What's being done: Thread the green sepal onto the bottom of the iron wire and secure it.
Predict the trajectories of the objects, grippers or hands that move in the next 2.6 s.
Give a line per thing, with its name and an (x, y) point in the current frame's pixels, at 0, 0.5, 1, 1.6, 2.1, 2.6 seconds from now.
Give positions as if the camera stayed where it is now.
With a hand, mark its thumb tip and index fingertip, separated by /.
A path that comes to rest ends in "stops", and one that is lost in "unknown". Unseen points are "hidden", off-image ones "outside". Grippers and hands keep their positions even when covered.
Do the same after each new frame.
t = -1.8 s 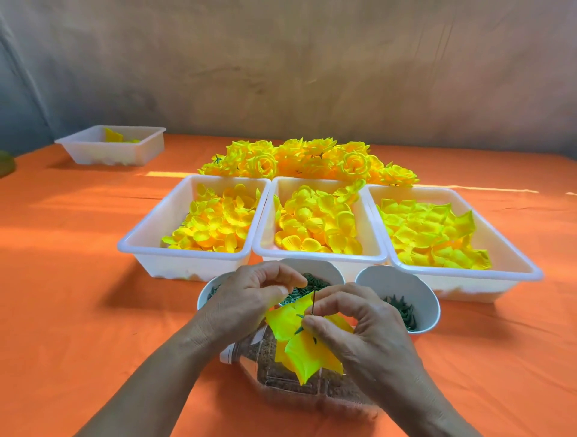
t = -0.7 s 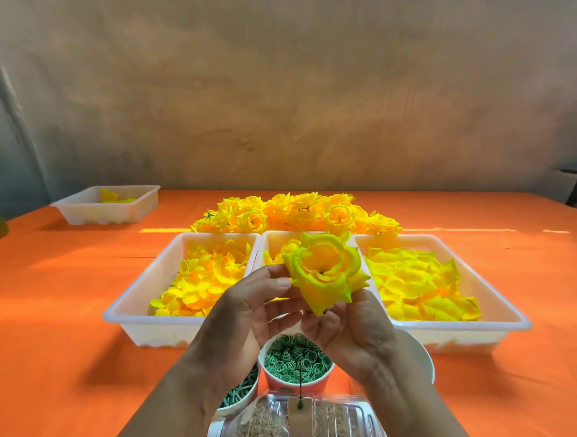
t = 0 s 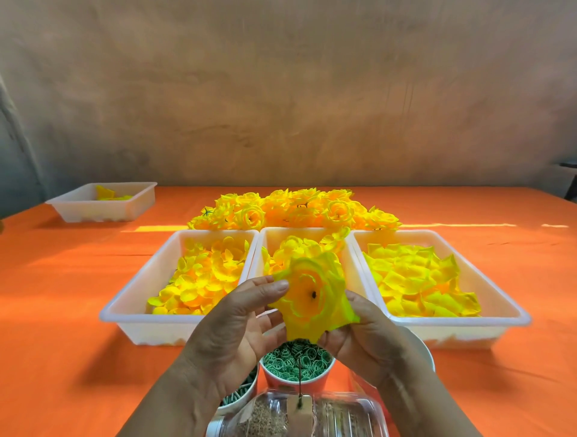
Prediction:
yellow artificial rose with green sepal: (313, 296) (309, 304) (304, 291) (300, 291) (289, 278) (279, 274)
left hand: (290, 292)/(293, 276) (299, 332)/(297, 288) (278, 305)/(283, 291) (301, 299)/(304, 279) (275, 289)/(283, 281) (273, 290)/(277, 298)
right hand: (310, 298)/(292, 281) (311, 300)/(292, 288) (315, 290)/(312, 289) (319, 277)/(317, 285) (315, 271)/(315, 265) (286, 296)/(281, 293)

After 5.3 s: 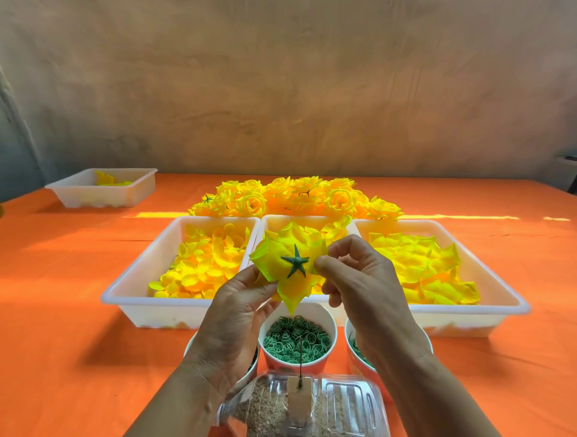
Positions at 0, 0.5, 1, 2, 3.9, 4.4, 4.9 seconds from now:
yellow artificial rose with green sepal: (291, 266) (294, 274) (295, 274) (295, 279) (292, 278) (293, 280) (298, 276)
right hand: (314, 262)/(321, 265) (310, 269)/(320, 269) (316, 261)/(324, 256) (310, 273)/(315, 281) (302, 268)/(323, 294) (296, 280)/(320, 297) (310, 275)/(326, 296)

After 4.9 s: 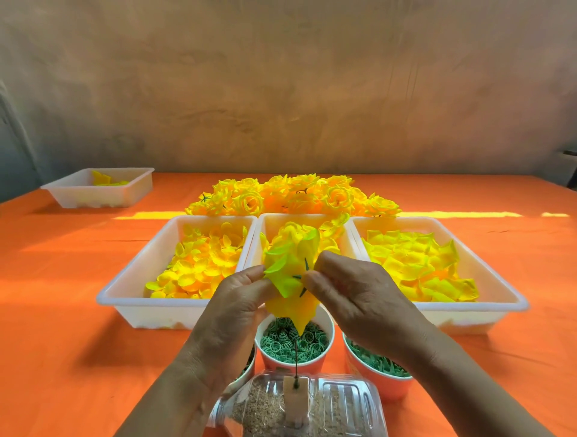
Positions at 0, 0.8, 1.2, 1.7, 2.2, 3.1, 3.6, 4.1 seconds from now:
yellow artificial rose with green sepal: (292, 275) (305, 260) (333, 260) (340, 254) (327, 259) (322, 270) stops
left hand: (290, 283)/(303, 267) (277, 258)/(294, 273) (298, 296)/(304, 251) (286, 284)/(292, 256) (308, 270)/(304, 274) (289, 289)/(285, 270) (282, 276)/(286, 250) (302, 279)/(301, 253)
right hand: (304, 274)/(321, 295) (316, 263)/(302, 277) (320, 266)/(302, 256) (325, 260)/(318, 262) (320, 264)/(305, 262) (320, 271)/(304, 269) (320, 274)/(303, 268) (313, 272)/(298, 267)

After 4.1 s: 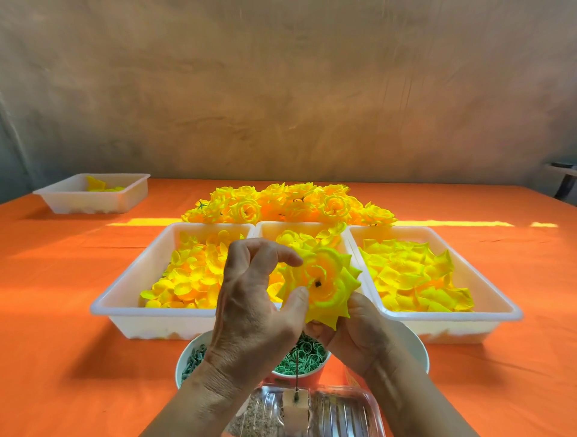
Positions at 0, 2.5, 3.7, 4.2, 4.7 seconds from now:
yellow artificial rose with green sepal: (320, 284) (313, 296) (320, 304) (314, 297) (318, 293)
left hand: (304, 290)/(303, 264) (304, 294)/(297, 269) (306, 278)/(306, 271) (283, 264)/(279, 286) (283, 261)/(277, 293)
right hand: (314, 283)/(299, 278) (306, 288)/(290, 277) (306, 285)/(287, 291) (313, 290)/(298, 297) (308, 290)/(297, 287)

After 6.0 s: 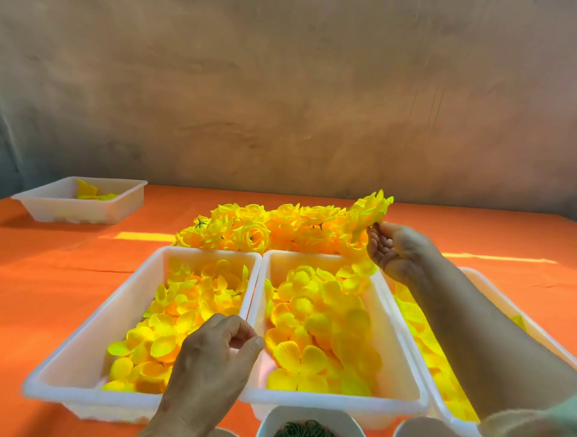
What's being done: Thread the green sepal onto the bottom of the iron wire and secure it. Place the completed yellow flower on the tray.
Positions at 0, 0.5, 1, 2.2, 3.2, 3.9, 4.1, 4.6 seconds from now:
yellow artificial rose with green sepal: (368, 213) (340, 195) hidden hidden hidden hidden hidden hidden
small green plastic stem piece: hidden hidden hidden hidden hidden (238, 424) outside outside
right hand: (374, 223)/(369, 227) (357, 191)/(351, 189) (354, 226)/(345, 225) (350, 408)/(332, 416) outside outside outside outside

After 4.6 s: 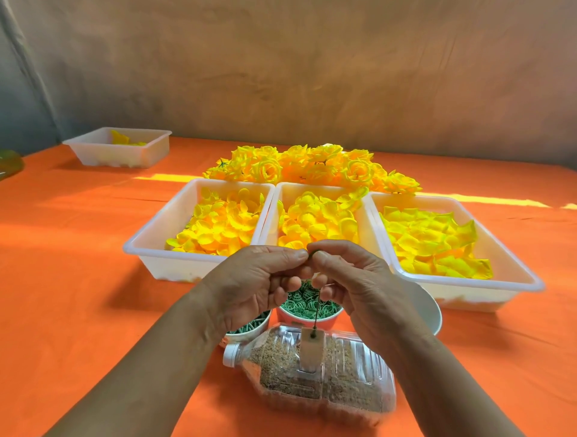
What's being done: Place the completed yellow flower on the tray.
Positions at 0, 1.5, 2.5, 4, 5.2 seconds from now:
small green plastic stem piece: (308, 255) (320, 291) (319, 291) (313, 330) (315, 331)
left hand: (309, 256)/(316, 265) (323, 322)/(325, 316) (323, 320)/(326, 318) (318, 328)/(323, 316) (275, 275)/(280, 266)
right hand: (314, 258)/(306, 248) (323, 281)/(317, 286) (321, 279)/(311, 285) (313, 307)/(317, 311) (342, 277)/(332, 275)

